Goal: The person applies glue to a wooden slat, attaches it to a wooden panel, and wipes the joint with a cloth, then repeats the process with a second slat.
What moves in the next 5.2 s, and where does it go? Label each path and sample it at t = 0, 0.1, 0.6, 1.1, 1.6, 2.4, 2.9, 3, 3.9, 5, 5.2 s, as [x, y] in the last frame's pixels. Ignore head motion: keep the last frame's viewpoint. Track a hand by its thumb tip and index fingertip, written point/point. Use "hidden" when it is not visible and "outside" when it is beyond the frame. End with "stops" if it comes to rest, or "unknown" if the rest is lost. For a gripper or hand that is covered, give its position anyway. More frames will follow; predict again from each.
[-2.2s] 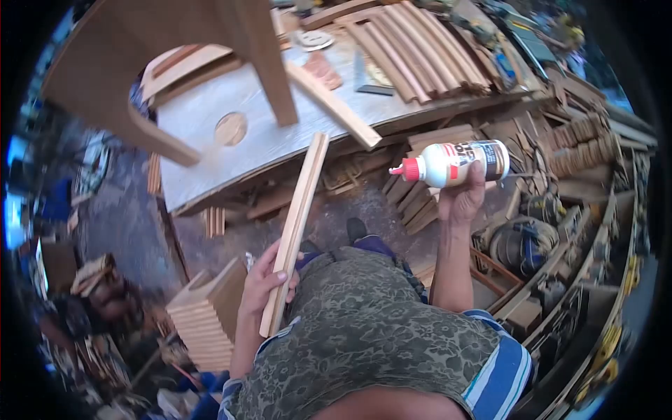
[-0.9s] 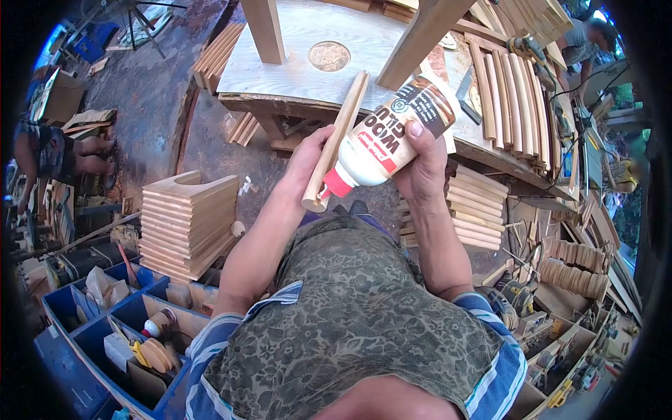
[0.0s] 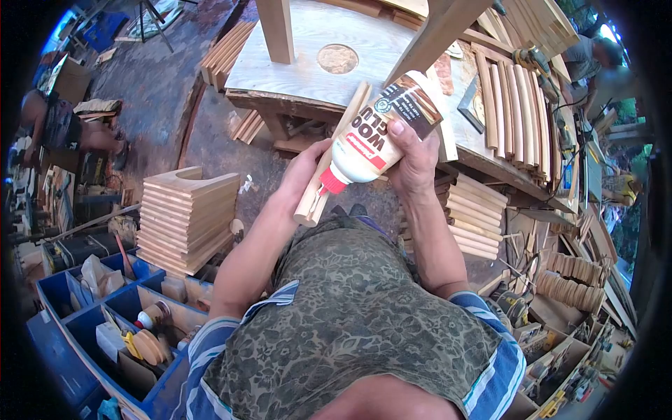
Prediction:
wood glue bottle with red cap: [383, 131] [383, 130] [390, 115] [402, 107] [422, 96] [471, 97] [508, 110] [516, 111] [486, 75] [480, 61] [480, 61]
curved grooved wooden slat: [332, 157] [327, 160] [301, 205] [295, 205] [295, 207] [321, 200] [359, 202] [368, 201] [235, 205] hidden hidden
left hand: [328, 140]/[349, 143] [323, 145]/[341, 148] [297, 178]/[317, 176] [280, 200]/[305, 189] [274, 208]/[300, 203] [282, 220]/[309, 212] [319, 225]/[340, 217] [329, 225]/[347, 218] [270, 285]/[288, 249] unknown
right hand: [393, 122]/[390, 101] [392, 122]/[392, 97] [385, 117]/[399, 87] [397, 105]/[414, 77] [416, 95]/[435, 67] [470, 96]/[486, 72] [509, 115]/[526, 87] [515, 119]/[532, 90] [498, 83]/[485, 70] unknown

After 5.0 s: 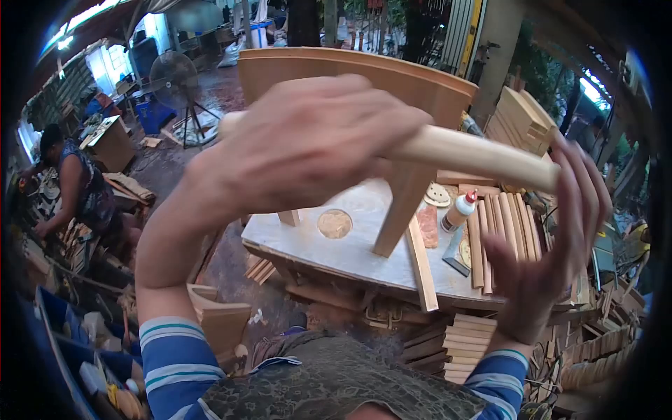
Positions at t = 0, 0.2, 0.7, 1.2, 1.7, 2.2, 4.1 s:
curved grooved wooden slat: [420, 144] [363, 62] [312, 17] [310, 28] [286, 26] [289, 36] [291, 41]
arched wooden panel with two legs: [368, 89] [368, 89] [263, 101] [266, 104] [261, 102] [263, 102] [276, 90]
left hand: [373, 154]/[413, 118] [323, 64]/[333, 38] [233, 74]/[232, 49] [245, 68]/[235, 38] [247, 70]/[235, 24] [254, 68]/[249, 32] [258, 66]/[254, 32]
right hand: [488, 233]/[545, 158] [408, 107]/[389, 42] [305, 11]/[337, 19] [310, 28]/[337, 19] [316, 25]/[332, 10] [317, 43]/[343, 24] outside

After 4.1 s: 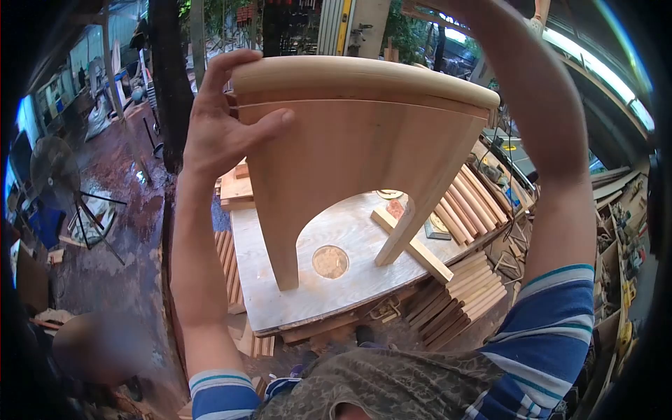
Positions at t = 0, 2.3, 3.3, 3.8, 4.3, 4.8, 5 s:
curved grooved wooden slat: [362, 79] [414, 86] [407, 87] [401, 84] [392, 85] [402, 87] [401, 87]
arched wooden panel with two legs: [352, 155] [405, 154] [385, 157] [382, 157] [376, 157] [385, 156] [386, 154]
flat-sided wooden stick: [414, 247] [414, 247] [488, 224] [589, 125] [575, 133] [579, 139] [547, 148]
left hand: [292, 118]/[260, 57] [368, 126]/[373, 60] [309, 135]/[319, 64] [302, 131]/[312, 58] [296, 126]/[314, 57] [299, 133]/[317, 58] [303, 129]/[325, 53]
right hand: outside [510, 30]/[488, 12] [482, 261]/[489, 237] [558, 40]/[549, 44] [535, 66]/[524, 72] [531, 96]/[527, 96] [524, 134]/[518, 135]

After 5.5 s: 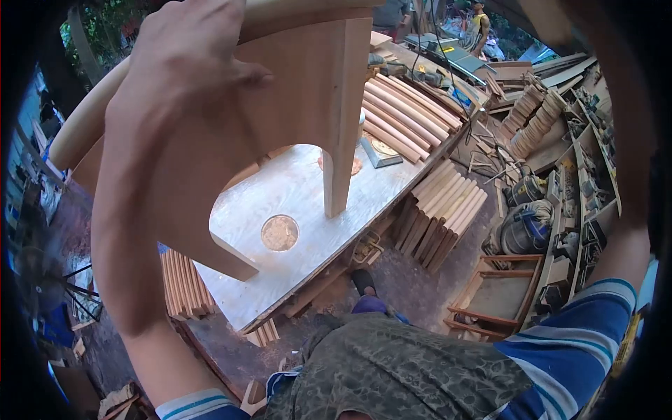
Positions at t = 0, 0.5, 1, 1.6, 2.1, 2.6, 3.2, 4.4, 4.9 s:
curved grooved wooden slat: [194, 31] [202, 33] [189, 42] [163, 59] [165, 54] [149, 80] [185, 49] [173, 57] [267, 17]
arched wooden panel with two legs: [247, 115] [241, 119] [223, 131] [195, 147] [224, 151] [167, 134] [218, 130] [206, 166] [296, 90]
flat-sided wooden stick: [546, 21] [516, 30] hidden outside hidden [54, 125] hidden hidden [386, 161]
left hand: [248, 70]/[227, 14] [249, 69]/[228, 20] [184, 113]/[158, 49] [163, 122]/[121, 82] [198, 80]/[169, 31] [225, 70]/[216, 22] [235, 87]/[199, 26] [215, 114]/[179, 64] [329, 47]/[286, 2]

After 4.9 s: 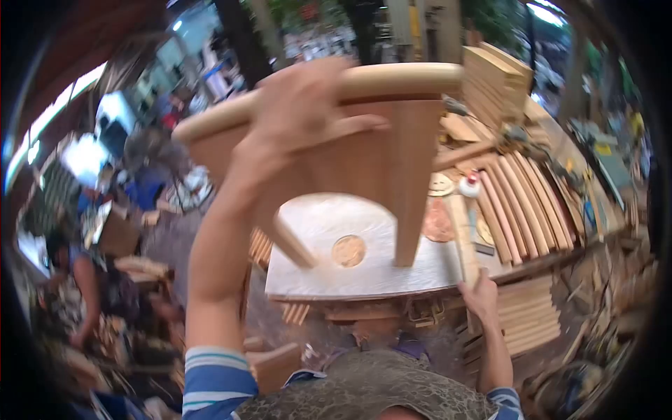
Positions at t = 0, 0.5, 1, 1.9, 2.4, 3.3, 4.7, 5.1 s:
curved grooved wooden slat: [320, 88] [354, 92] [340, 122] [279, 94] [281, 85] [265, 92] [261, 104] [295, 104]
arched wooden panel with two legs: [331, 157] [391, 169] [393, 189] [278, 152] [264, 154] [278, 169] [268, 161] [334, 188]
flat-sided wooden stick: [464, 247] [451, 246] [459, 260] stops
left hand: [376, 124]/[347, 72] [385, 131]/[335, 83] [374, 140]/[314, 104] [377, 100]/[336, 75] [261, 98]/[261, 83] [261, 110]/[266, 93] [270, 135]/[246, 101] [243, 167]/[247, 116]
right hand: [461, 284]/[480, 272] [461, 275]/[468, 261] [429, 265]/[436, 236] [419, 139]/[433, 90] [295, 63]/[327, 71] [83, 65]/[123, 51] [253, 71]/[306, 57] [283, 212]/[299, 155]

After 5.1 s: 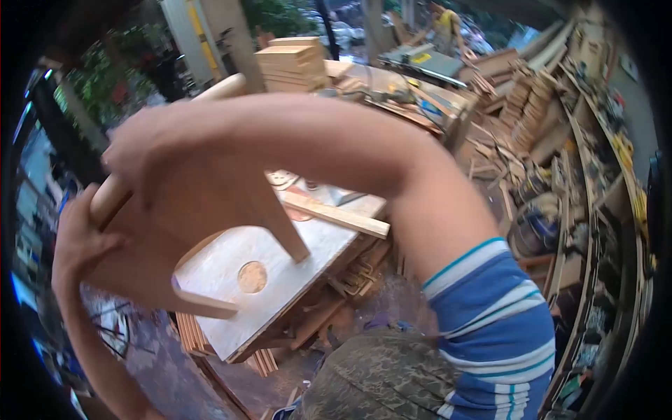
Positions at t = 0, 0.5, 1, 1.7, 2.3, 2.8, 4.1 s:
curved grooved wooden slat: [131, 168] [183, 197] [157, 161] [178, 102] [176, 106] [189, 104] [189, 106]
arched wooden panel with two legs: [189, 215] [252, 232] [192, 231] [211, 178] [214, 174] [223, 153] [241, 154]
flat-sided wooden stick: [334, 214] [334, 214] [334, 214] [334, 214] [330, 208] [323, 234] [323, 234]
orange-pink cloth rag: [297, 207] [297, 207] [297, 207] [297, 207] [297, 207] [294, 198] [212, 163]
left hand: [119, 239]/[104, 197] [150, 322]/[130, 289] [136, 244]/[115, 209] [202, 122]/[173, 106] [205, 128]/[170, 104] [224, 127]/[189, 103] [228, 129]/[188, 111]
right hand: [152, 232]/[144, 191] [241, 401]/[236, 394] [397, 340]/[399, 329] [429, 194]/[428, 191] [349, 223]/[340, 209] [296, 204]/[293, 191] [248, 118]/[242, 100]

